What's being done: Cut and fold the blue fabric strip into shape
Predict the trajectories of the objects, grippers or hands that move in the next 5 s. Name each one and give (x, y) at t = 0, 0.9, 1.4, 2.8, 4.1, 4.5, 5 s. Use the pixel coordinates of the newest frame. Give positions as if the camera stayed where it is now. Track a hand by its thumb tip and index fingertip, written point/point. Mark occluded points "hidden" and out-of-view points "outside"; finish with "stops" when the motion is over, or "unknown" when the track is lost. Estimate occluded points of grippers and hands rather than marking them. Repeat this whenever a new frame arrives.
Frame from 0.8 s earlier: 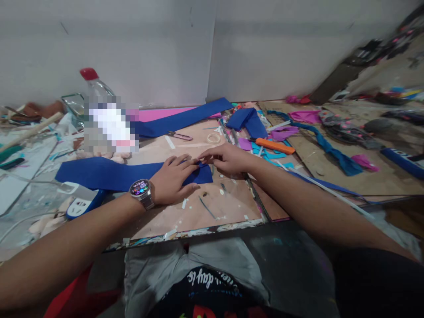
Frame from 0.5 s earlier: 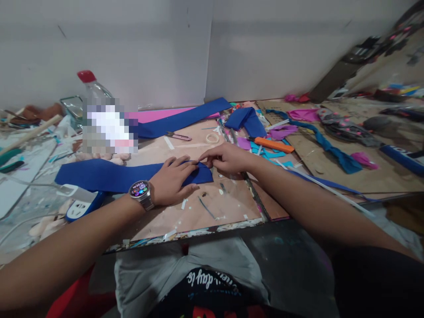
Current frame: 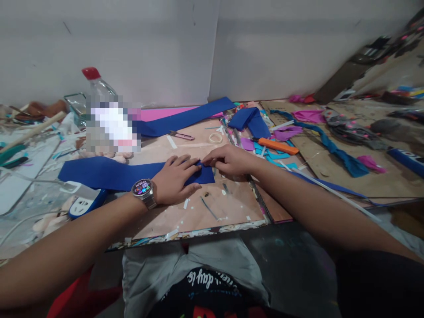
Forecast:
right hand: (216, 164)/(200, 164) (216, 166)/(201, 170) (213, 164)/(201, 169) (216, 168)/(199, 168) (219, 165)/(210, 165) (222, 164)/(214, 166) (213, 164)/(207, 160)

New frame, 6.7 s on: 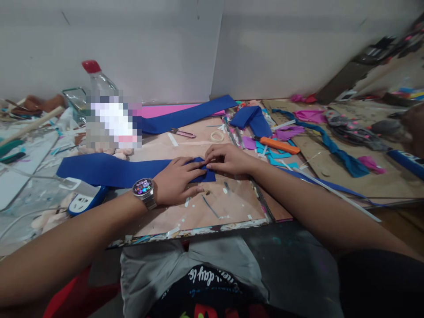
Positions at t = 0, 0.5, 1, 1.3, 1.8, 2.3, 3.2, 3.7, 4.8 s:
right hand: (208, 167)/(204, 166) (210, 163)/(204, 165) (214, 160)/(204, 163) (211, 161)/(203, 164) (209, 160)/(203, 160) (207, 163)/(199, 160) stops

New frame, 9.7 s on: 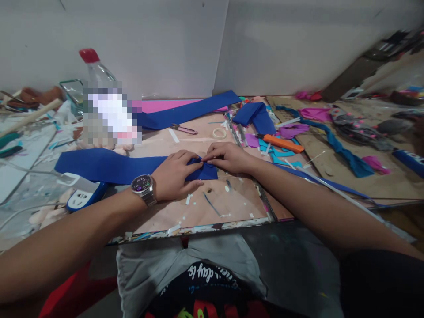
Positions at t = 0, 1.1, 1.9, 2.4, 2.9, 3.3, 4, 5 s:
left hand: (205, 183)/(204, 165) (202, 183)/(203, 167) (205, 185)/(206, 167) (204, 182)/(203, 166) (204, 182)/(205, 162) (202, 181)/(201, 158) (201, 179)/(195, 152) (203, 180)/(200, 155)

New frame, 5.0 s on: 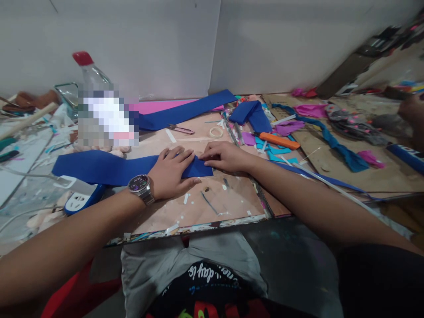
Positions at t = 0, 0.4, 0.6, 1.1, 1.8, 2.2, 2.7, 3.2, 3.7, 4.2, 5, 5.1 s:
left hand: (200, 179)/(197, 155) (199, 178)/(196, 155) (198, 175)/(195, 159) (197, 176)/(197, 159) (197, 176)/(197, 159) (197, 177)/(197, 159) (202, 181)/(203, 160) (198, 178)/(199, 160) (192, 167)/(197, 165) (192, 166)/(192, 168) (189, 160)/(192, 158) (189, 158)/(193, 150)
right hand: (205, 163)/(197, 160) (209, 159)/(201, 162) (209, 159)/(201, 162) (208, 160)/(200, 162) (208, 162)/(197, 164) (214, 160)/(205, 167) (213, 161)/(202, 164) (214, 163)/(201, 161) (210, 164)/(200, 161) (207, 166)/(200, 162) (194, 156)/(192, 145) (193, 155)/(192, 146)

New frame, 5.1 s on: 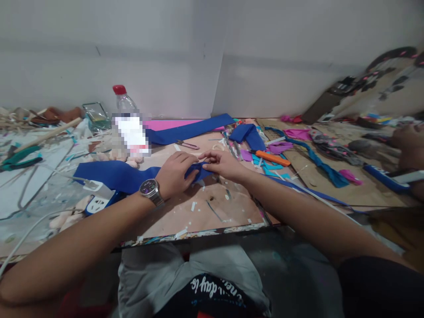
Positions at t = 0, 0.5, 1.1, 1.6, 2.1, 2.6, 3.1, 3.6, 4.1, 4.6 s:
left hand: (197, 170)/(200, 163) (197, 170)/(198, 170) (199, 170)/(199, 173) stops
right hand: (201, 168)/(199, 160) (204, 173)/(199, 169) (204, 170)/(199, 168) (204, 171)/(200, 170) (204, 170)/(203, 171) (204, 171)/(204, 172) (203, 173)/(204, 174) (204, 172)/(203, 174) (204, 169)/(205, 171) (203, 172)/(201, 171)

